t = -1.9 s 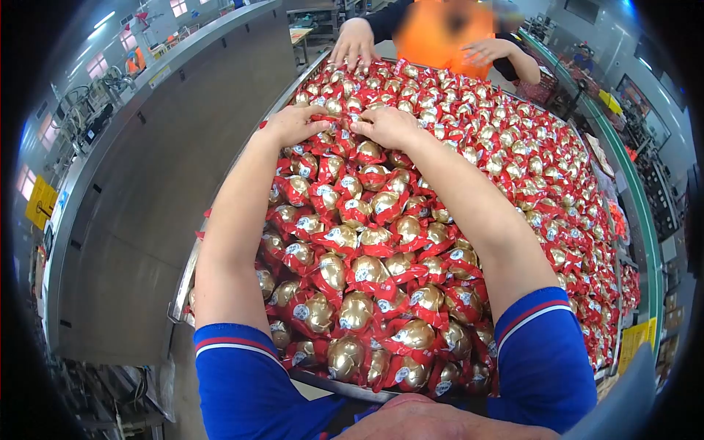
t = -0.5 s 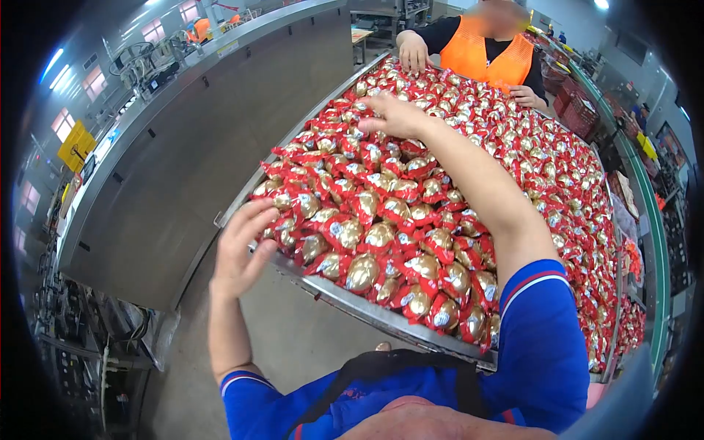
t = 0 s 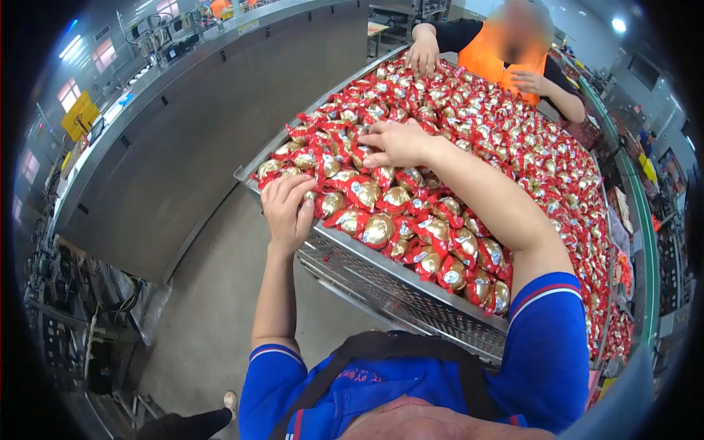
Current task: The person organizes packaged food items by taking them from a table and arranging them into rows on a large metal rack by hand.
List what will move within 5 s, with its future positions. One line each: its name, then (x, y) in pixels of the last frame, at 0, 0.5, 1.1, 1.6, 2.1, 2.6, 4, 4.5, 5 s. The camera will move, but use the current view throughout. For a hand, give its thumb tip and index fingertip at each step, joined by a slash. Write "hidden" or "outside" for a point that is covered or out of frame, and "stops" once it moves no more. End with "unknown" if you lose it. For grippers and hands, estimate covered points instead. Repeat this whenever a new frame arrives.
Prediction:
bunch of red and gold food packets: hidden hidden hidden hidden hidden hidden hidden (606, 329) (587, 314)
left hand: (311, 200)/(313, 184) (311, 199)/(312, 184) (311, 201)/(310, 186) (311, 201)/(309, 186) (309, 203)/(304, 181) (396, 72)/(395, 69) (405, 77)/(408, 66) (634, 269)/(640, 261) (600, 310)/(601, 307)
right hand: (365, 165)/(361, 139) (362, 230)/(341, 198) (410, 106)/(424, 95) (413, 103)/(430, 95) (411, 104)/(424, 94) (417, 94)/(423, 93) (598, 183)/(595, 163) (629, 334)/(632, 327) (581, 321)/(586, 316)

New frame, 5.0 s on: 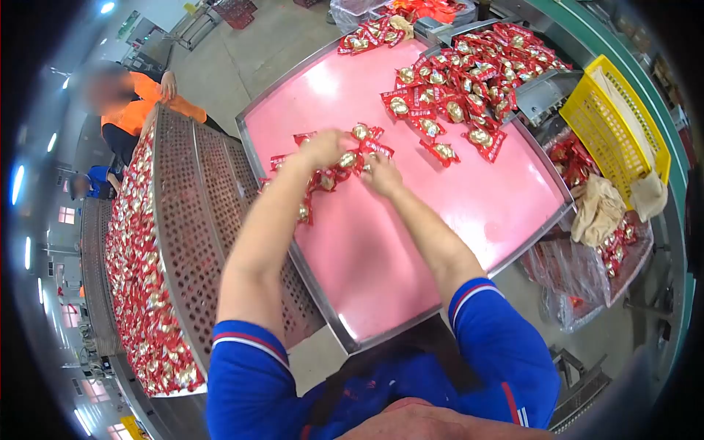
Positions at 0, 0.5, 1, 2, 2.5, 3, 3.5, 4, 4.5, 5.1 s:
bunch of red and gold food packets: (354, 158) (388, 184) (386, 193) (385, 194) (398, 197) (396, 207) (393, 239) (387, 275) stops
left hand: (340, 146)/(347, 133) (372, 194)/(376, 176) (347, 197)/(348, 183) (359, 203)/(352, 188) (396, 215)/(395, 189) (397, 219)/(388, 199) (394, 257)/(388, 234) (393, 290)/(382, 271) stops
right hand: (365, 170)/(366, 154) (401, 198)/(397, 183) (445, 157)/(437, 142) (418, 160)/(423, 145) (426, 197)/(428, 181) (482, 183)/(484, 164) (425, 251)/(414, 234) (433, 254)/(433, 236) (452, 248)/(436, 231) (421, 290)/(401, 270)

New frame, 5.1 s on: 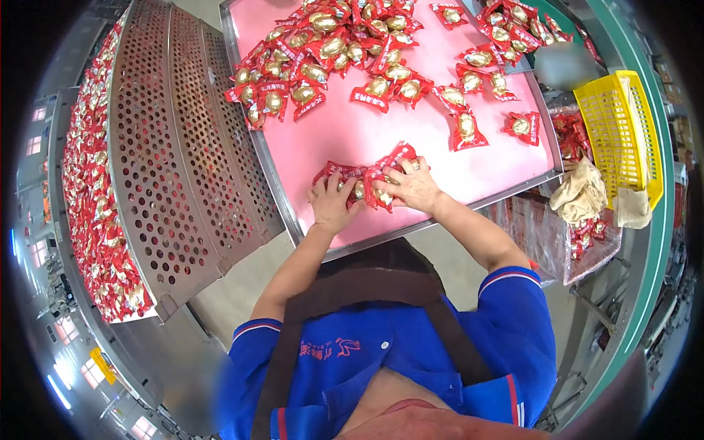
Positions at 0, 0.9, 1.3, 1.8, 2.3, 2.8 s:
bunch of red and gold food packets: (365, 184) (198, 377) (103, 392) (49, 296) (65, 217) (72, 208)
left hand: (359, 205)/(352, 180) (206, 379)/(183, 381) (112, 383)/(101, 398) (56, 299)/(47, 303) (69, 222)/(64, 211) (73, 212)/(75, 207)
right hand: (394, 208)/(377, 182) (228, 389)/(205, 375) (113, 394)/(97, 396) (53, 287)/(42, 293) (68, 228)/(64, 209) (70, 219)/(70, 198)

